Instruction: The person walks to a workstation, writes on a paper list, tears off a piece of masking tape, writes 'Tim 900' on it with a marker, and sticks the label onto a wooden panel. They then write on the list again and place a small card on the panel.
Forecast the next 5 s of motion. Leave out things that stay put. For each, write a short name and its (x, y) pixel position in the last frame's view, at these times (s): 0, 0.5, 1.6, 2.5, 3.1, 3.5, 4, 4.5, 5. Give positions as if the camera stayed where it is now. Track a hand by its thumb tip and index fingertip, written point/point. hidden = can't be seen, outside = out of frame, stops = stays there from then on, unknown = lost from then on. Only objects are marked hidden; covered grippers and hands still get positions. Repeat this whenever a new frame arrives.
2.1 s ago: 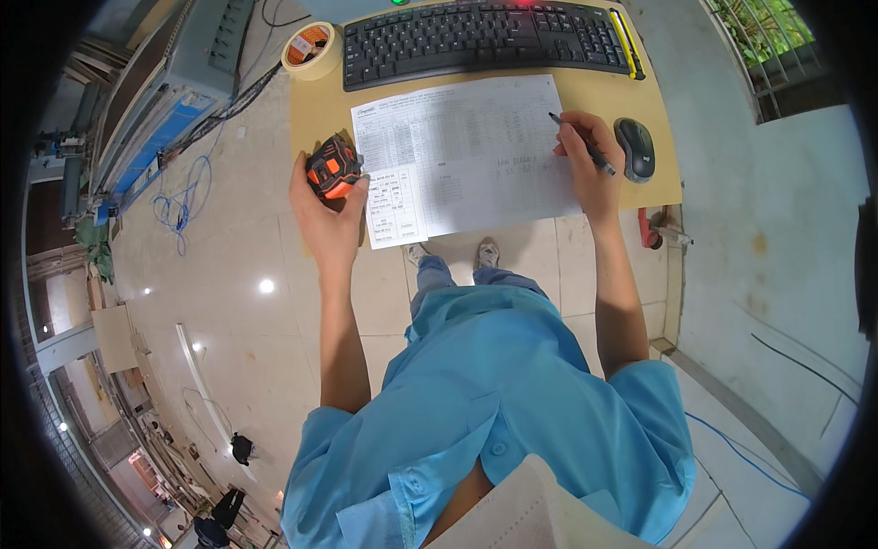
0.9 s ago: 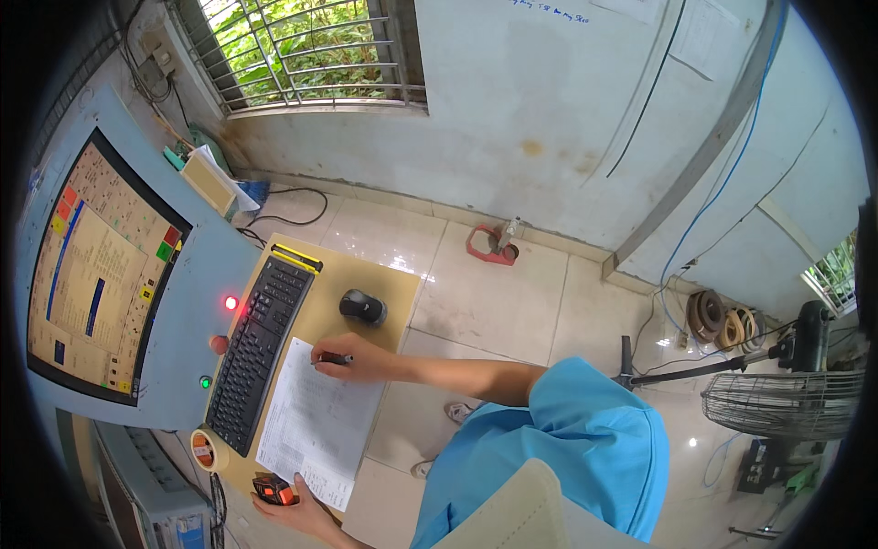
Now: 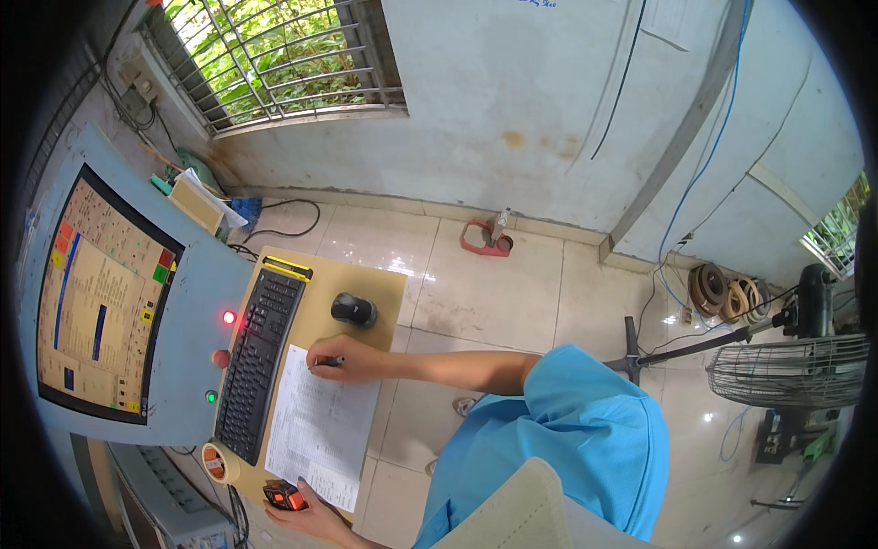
black pen: (328, 361) (328, 361) (337, 347) stops
right hand: (317, 373)/(316, 367) (318, 373)/(316, 367) (323, 356)/(317, 352) (325, 353)/(319, 350) stops

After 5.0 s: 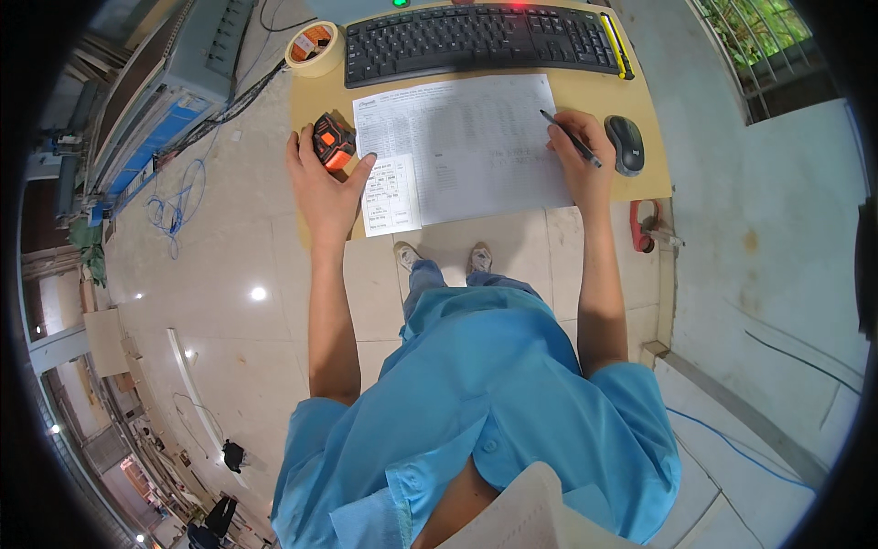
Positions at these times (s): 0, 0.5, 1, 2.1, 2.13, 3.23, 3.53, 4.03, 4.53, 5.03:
black pen: (571, 139) (566, 135) (567, 138) (562, 142) (563, 138) (504, 78) (485, 74) stops
right hand: (552, 131)/(557, 119) (551, 133)/(552, 115) (552, 134)/(552, 120) (546, 137)/(546, 124) (546, 136)/(546, 123) (524, 85)/(525, 75) (512, 76)/(511, 75) (508, 75)/(506, 73) (499, 80)/(498, 68) (538, 95)/(539, 83)

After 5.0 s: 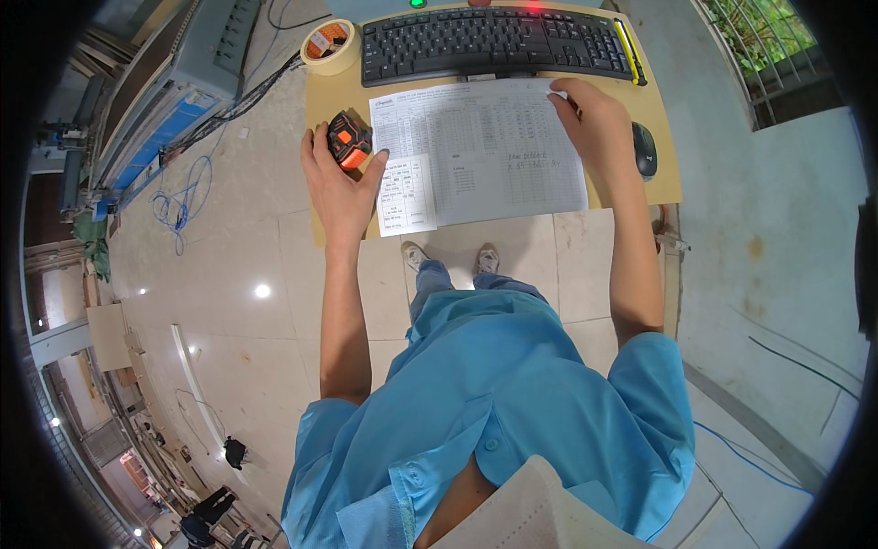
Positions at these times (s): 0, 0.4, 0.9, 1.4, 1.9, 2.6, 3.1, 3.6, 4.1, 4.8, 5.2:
right hand: (554, 99)/(555, 87) (568, 145)/(567, 140) (567, 149)/(567, 146) (564, 151)/(564, 147) (562, 151)/(563, 147) (563, 153)/(564, 149) (564, 152)/(563, 148) (600, 149)/(597, 139) (334, 183)/(329, 165) (279, 148)/(279, 148) (313, 127)/(318, 129)

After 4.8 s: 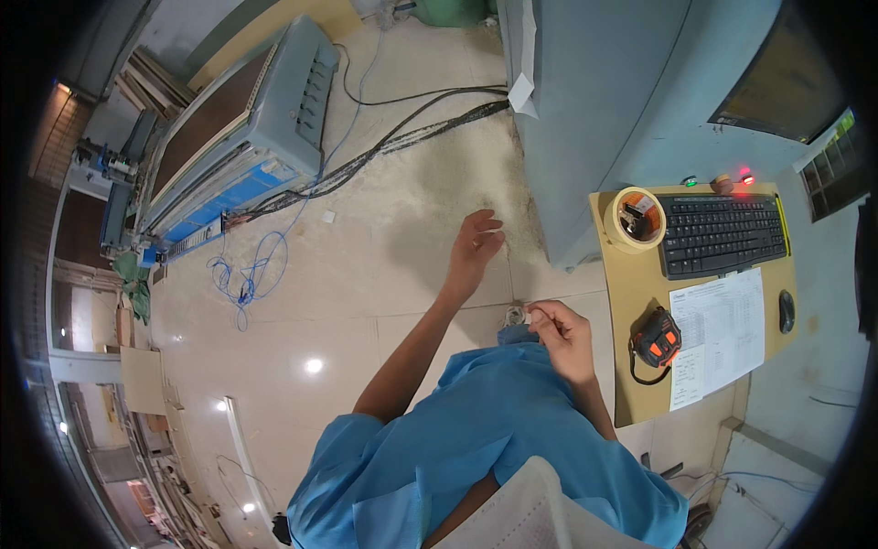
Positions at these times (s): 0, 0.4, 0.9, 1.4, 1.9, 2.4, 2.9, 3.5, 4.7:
roll of masking tape: (635, 220) (635, 220) (635, 220) (635, 220) (636, 207) (609, 315) (548, 422) (621, 455) (676, 435)
left hand: (501, 238)/(490, 214) (510, 113)/(494, 90) (524, 53)/(512, 37) (556, 187)/(579, 168) (597, 227)/(608, 210) (567, 335)/(562, 308) (516, 434)/(515, 420) (604, 466)/(600, 460) (666, 440)/(665, 421)
right hand: (535, 315)/(528, 312) (542, 279)/(540, 279) (510, 228)/(520, 228) (639, 280)/(651, 275) (651, 280)/(659, 236) (594, 366)/(645, 325) (554, 439)/(563, 435) (629, 457)/(631, 450) (688, 422)/(683, 425)

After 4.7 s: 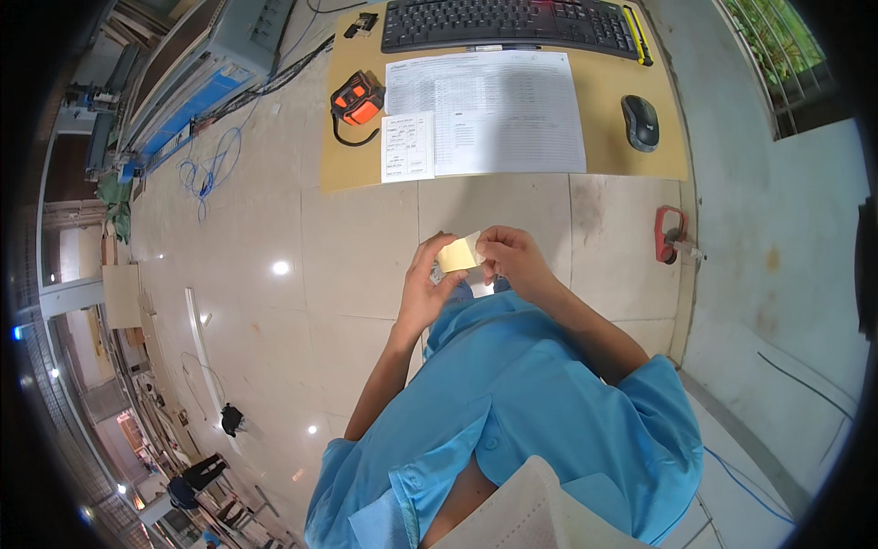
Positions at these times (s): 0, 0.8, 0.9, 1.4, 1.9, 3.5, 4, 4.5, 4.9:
roll of masking tape: (461, 257) (448, 254) (449, 252) (471, 255) (461, 244) (435, 125) stops
left hand: (464, 271)/(453, 239) (460, 268)/(440, 244) (461, 268)/(444, 248) (434, 261)/(468, 259) (434, 256)/(449, 261) (444, 164)/(435, 160) (451, 170)/(448, 162) (453, 172)/(443, 159) (454, 168)/(436, 149)
right hand: (481, 245)/(479, 250) (468, 239)/(469, 246) (477, 230)/(475, 236) (448, 269)/(452, 270) (434, 295)/(438, 282) unknown

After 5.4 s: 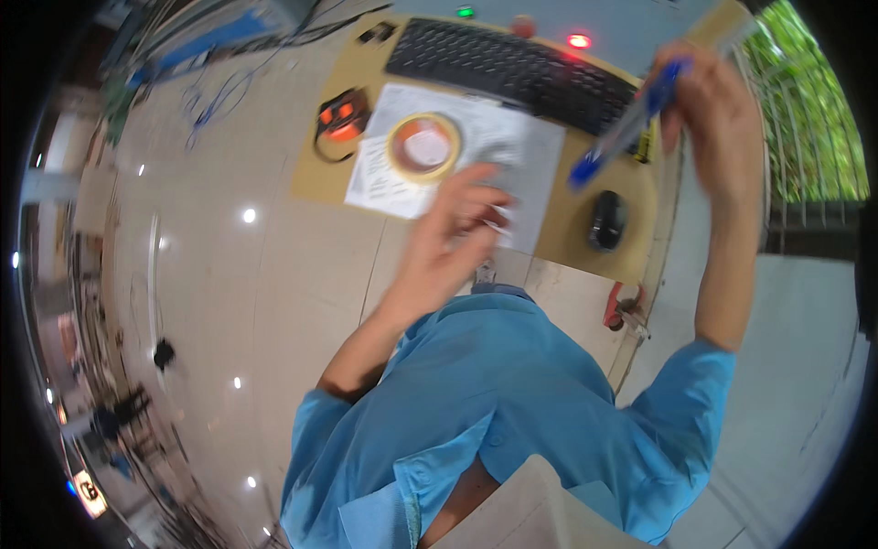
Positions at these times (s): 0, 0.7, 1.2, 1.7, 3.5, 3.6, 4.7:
roll of masking tape: (424, 147) (424, 147) (419, 145) (443, 168) stops
blue marker: (630, 124) (546, 176) (459, 155) (469, 129) (531, 172) (529, 171) (527, 164)
blue marker cap: (586, 169) (400, 281) (398, 222) (399, 166) (400, 165) (400, 166) (390, 167)
left hand: (482, 229)/(483, 181) (413, 277)/(407, 240) (415, 206)/(401, 170) (429, 165)/(435, 154) (436, 161)/(440, 160) (435, 162)/(440, 161) (423, 163)/(428, 164)
right hand: (685, 71)/(665, 54) (535, 158)/(517, 167) (444, 165)/(440, 149) (436, 131)/(441, 116) (481, 166)/(486, 153) (482, 168)/(487, 155) (485, 158)/(490, 149)

